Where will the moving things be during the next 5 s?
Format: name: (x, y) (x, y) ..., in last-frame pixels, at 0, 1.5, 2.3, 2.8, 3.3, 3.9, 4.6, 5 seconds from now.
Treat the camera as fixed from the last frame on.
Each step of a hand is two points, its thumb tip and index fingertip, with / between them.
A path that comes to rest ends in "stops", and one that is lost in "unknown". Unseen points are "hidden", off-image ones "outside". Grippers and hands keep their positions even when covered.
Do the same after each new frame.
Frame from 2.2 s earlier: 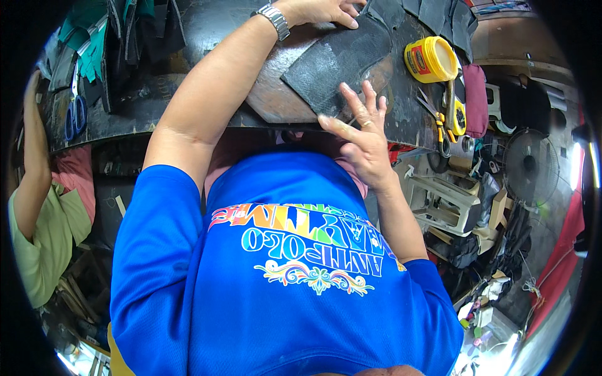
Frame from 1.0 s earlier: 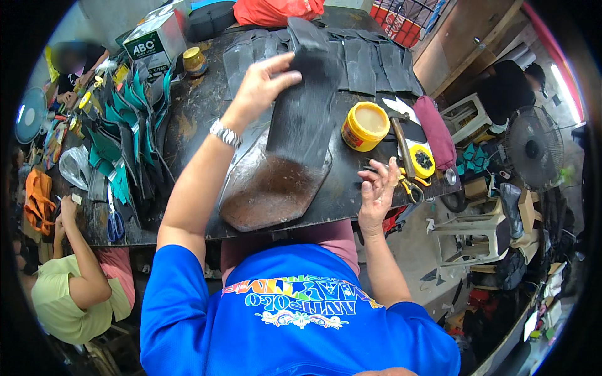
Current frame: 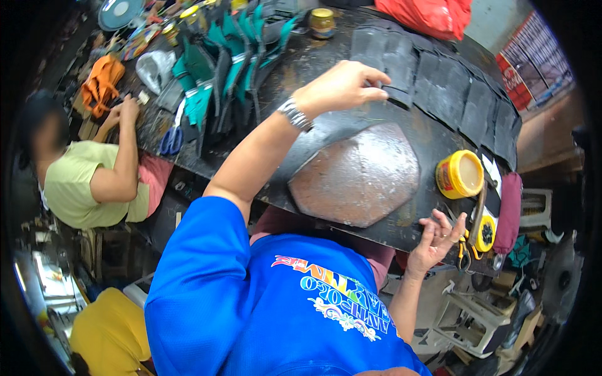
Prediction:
black fabric panel with teal lining: hidden (195, 80) (340, 178) (342, 167) (330, 188) stops
left hand: (381, 93)/(382, 79) (162, 49)/(152, 41) (332, 169)/(339, 170) (354, 140)/(365, 125) (339, 173)/(347, 170) (340, 173)/(353, 153) (340, 169)/(352, 158) (340, 170)/(349, 164)
right hand: (430, 222)/(463, 212) (376, 203)/(410, 173) (475, 166)/(478, 163) (484, 157)/(489, 160) (413, 181)/(405, 171) (360, 204)/(377, 168) (387, 176)/(404, 153) (370, 176)/(391, 143)

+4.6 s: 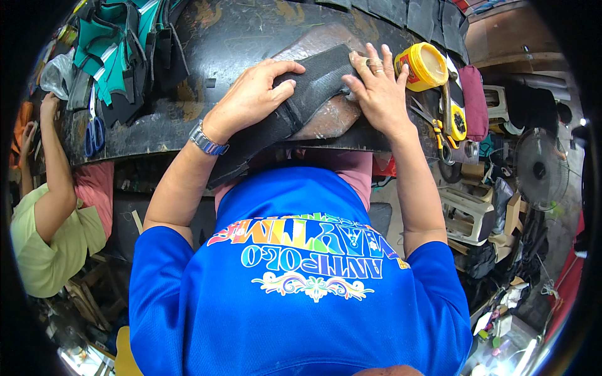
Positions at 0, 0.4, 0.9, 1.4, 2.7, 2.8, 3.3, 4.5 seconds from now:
black fabric panel with teal lining: (290, 108) (287, 110) (293, 109) (301, 87) (321, 95) (322, 91) (314, 83) (327, 67)
left hand: (291, 83)/(300, 69) (291, 85)/(298, 76) (296, 82)/(302, 79) (324, 52)/(311, 46) (333, 44)/(334, 36) (338, 41)/(342, 36) (352, 47)/(348, 39) (361, 26)/(363, 19)
right hand: (344, 80)/(354, 55) (324, 85)/(338, 46) (397, 72)/(368, 66) (452, 48)/(446, 50) (353, 101)/(353, 51) (343, 111)/(342, 61) (329, 107)/(327, 76) (328, 120)/(335, 85)

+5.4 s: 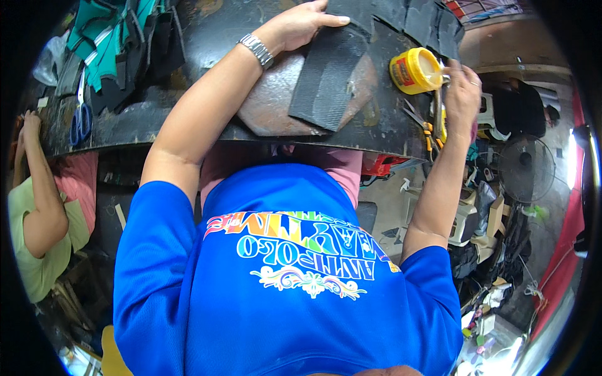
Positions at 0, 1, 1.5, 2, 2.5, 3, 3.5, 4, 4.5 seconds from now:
black fabric panel with teal lining: (334, 61) (333, 58) (333, 55) (333, 64) (335, 64) (332, 62) (367, 9) outside outside
left hand: (349, 20)/(343, 10) (350, 25)/(354, 14) (349, 26)/(353, 14) (350, 29)/(353, 15) (345, 45)/(349, 18) (345, 42)/(342, 17) outside outside outside
right hand: (442, 67)/(448, 69) (322, 153)/(302, 118) (304, 134)/(296, 96) (311, 150)/(308, 109) (327, 129)/(336, 96) (320, 161)/(322, 131) (401, 122)/(432, 113) (390, 124)/(425, 112) (390, 125)/(423, 110)

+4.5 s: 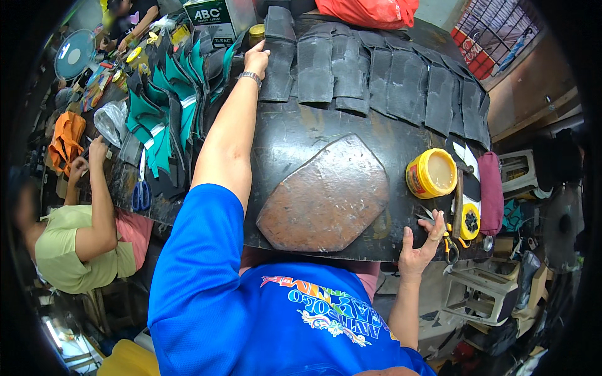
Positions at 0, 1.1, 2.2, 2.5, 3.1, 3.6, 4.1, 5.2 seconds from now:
black fabric panel with teal lining: (278, 56) (289, 70) (269, 101) stops
black fabric panel with teal lining: hidden hidden (143, 120) (134, 99) (303, 204) (278, 181) (296, 193) (390, 200)
black fabric panel with teal lining: hidden hidden (156, 134) (163, 115) (307, 255) (282, 225) (310, 230) (235, 183)
left hand: (270, 51)/(262, 41) (282, 51)/(277, 55) (142, 119)/(147, 116) (116, 103)/(127, 84) (317, 184)/(321, 158) (286, 184)/(293, 163) (298, 186)/(301, 164) (248, 153)/(246, 125)
right hand: (406, 229)/(439, 212) (415, 225)/(444, 209) (413, 222)/(444, 208) (415, 222)/(444, 207) (440, 159)/(448, 158) (389, 199)/(394, 183) (355, 204)/(421, 162) (422, 200)/(478, 175)

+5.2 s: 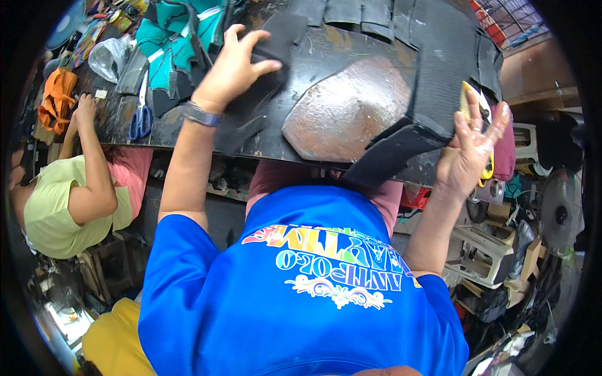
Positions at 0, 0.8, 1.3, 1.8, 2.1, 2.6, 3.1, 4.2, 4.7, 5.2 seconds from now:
black fabric panel with teal lining: (423, 115) (333, 130) (316, 135) (314, 138) (311, 138) (313, 138) (316, 137) (317, 142) stops
left hand: (272, 61)/(272, 34) (343, 105)/(367, 98) (330, 115)/(346, 106) (324, 114)/(332, 109) (321, 113)/(329, 108) (323, 116)/(331, 107) (325, 118)/(333, 109) stops
right hand: (457, 116)/(504, 105) (481, 135)/(448, 101) (383, 112)/(400, 87) (372, 120)/(389, 87) (354, 142)/(357, 105) (407, 112)/(380, 98) (365, 109)/(379, 74) (417, 98)/(391, 91) (381, 116)/(400, 92) (342, 121)/(358, 82)

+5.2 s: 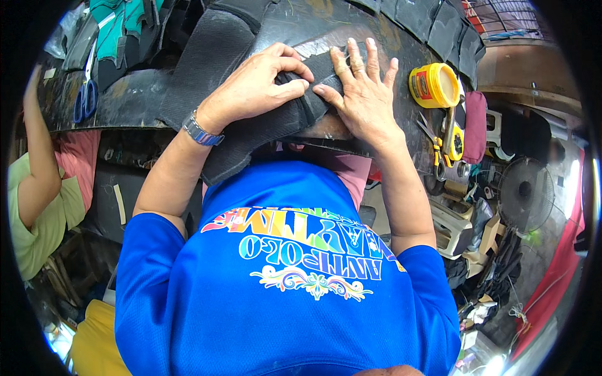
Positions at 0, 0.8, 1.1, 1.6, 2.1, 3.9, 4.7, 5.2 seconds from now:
black fabric panel with teal lining: (285, 115) (291, 109) (290, 110) (294, 106) (296, 107) (335, 81) (353, 62) (351, 65)
left hand: (302, 87)/(307, 79) (299, 85)/(305, 78) (298, 83)/(305, 78) (299, 73)/(307, 72) (300, 71)/(307, 69) (380, 47)/(367, 36) (394, 20)/(384, 14) (389, 24)/(365, 7)
right hand: (314, 92)/(335, 50) (366, 96)/(388, 72) (351, 114)/(372, 82) (336, 125)/(347, 93) (328, 126)/(344, 92) unknown

